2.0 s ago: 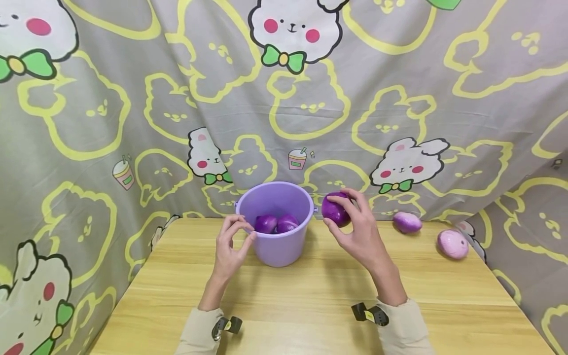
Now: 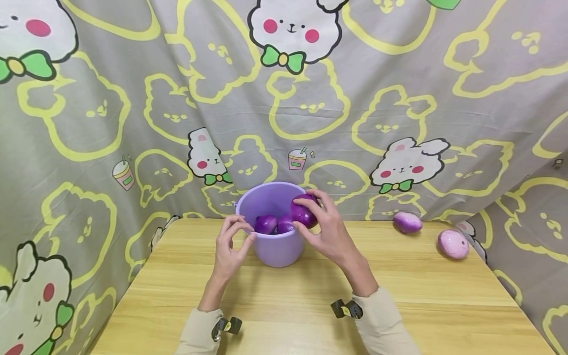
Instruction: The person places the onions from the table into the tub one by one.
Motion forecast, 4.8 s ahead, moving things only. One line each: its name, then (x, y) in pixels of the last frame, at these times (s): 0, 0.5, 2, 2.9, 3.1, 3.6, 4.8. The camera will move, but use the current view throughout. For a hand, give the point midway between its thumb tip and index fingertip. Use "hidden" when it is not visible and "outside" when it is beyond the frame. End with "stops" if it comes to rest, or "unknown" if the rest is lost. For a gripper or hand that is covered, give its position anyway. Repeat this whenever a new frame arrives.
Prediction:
dark purple onion: (304, 211) (297, 211) (277, 216) hidden hidden hidden hidden
right hand: (294, 215) (286, 215) (267, 219) (269, 222) (272, 223) (282, 224) (318, 226)

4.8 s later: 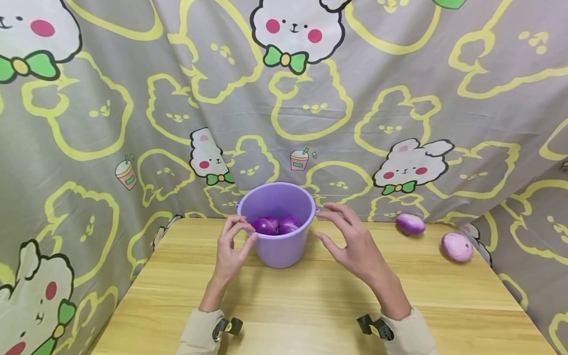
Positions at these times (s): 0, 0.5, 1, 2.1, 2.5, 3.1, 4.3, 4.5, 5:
right hand: (319, 227) (340, 223) (359, 220) (392, 216) (406, 214) (422, 213) (443, 218) (446, 219) (453, 222)

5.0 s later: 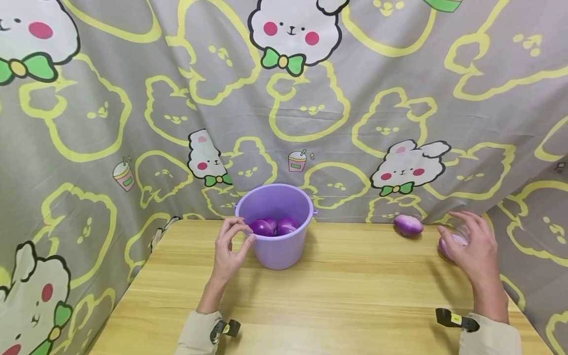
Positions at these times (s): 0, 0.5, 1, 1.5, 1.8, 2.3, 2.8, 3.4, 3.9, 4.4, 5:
right hand: (450, 223) (454, 227) (457, 233) (459, 235) (459, 237) (455, 239) (452, 241) (450, 242) (454, 241) (455, 241) (460, 239)

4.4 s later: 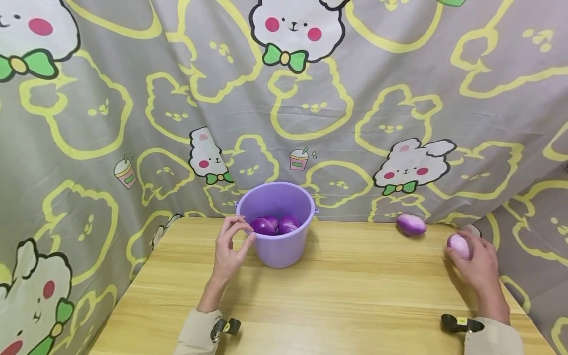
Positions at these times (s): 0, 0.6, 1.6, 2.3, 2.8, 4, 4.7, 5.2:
pale pink and purple onion: (460, 247) (464, 243) (471, 233) (473, 227) (473, 224) (463, 219) (453, 216) (443, 215)
right hand: (459, 242) (464, 239) (472, 230) (473, 225) (473, 222) (460, 217) (448, 217) (438, 216)

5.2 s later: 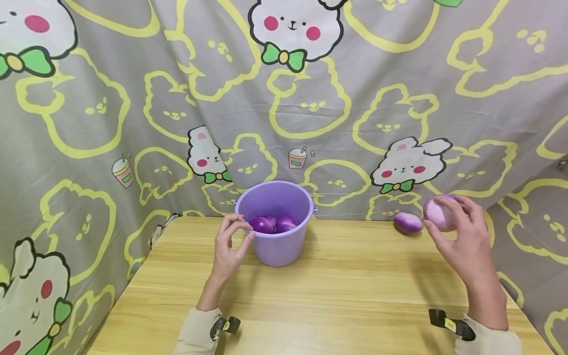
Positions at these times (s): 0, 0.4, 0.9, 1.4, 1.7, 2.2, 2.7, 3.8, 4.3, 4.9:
pale pink and purple onion: (440, 213) (429, 213) (422, 213) (417, 212) (412, 212) (406, 212) (400, 212) (384, 214) (379, 214) (370, 212)
right hand: (435, 214) (423, 215) (416, 215) (411, 215) (406, 215) (400, 216) (392, 217) (376, 220) (370, 220) (362, 219)

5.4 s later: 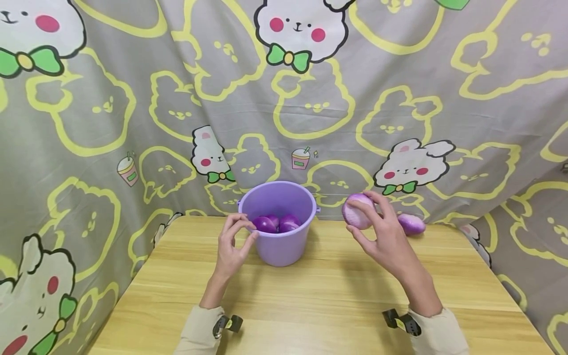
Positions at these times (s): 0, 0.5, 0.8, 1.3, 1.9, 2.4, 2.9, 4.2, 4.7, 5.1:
pale pink and purple onion: (359, 211) (343, 210) (334, 210) (319, 209) (308, 208) (300, 206) (291, 206) (282, 210) stops
right hand: (351, 217) (335, 217) (325, 217) (309, 216) (298, 215) (290, 213) (282, 213) (279, 213) (284, 213) (293, 213)

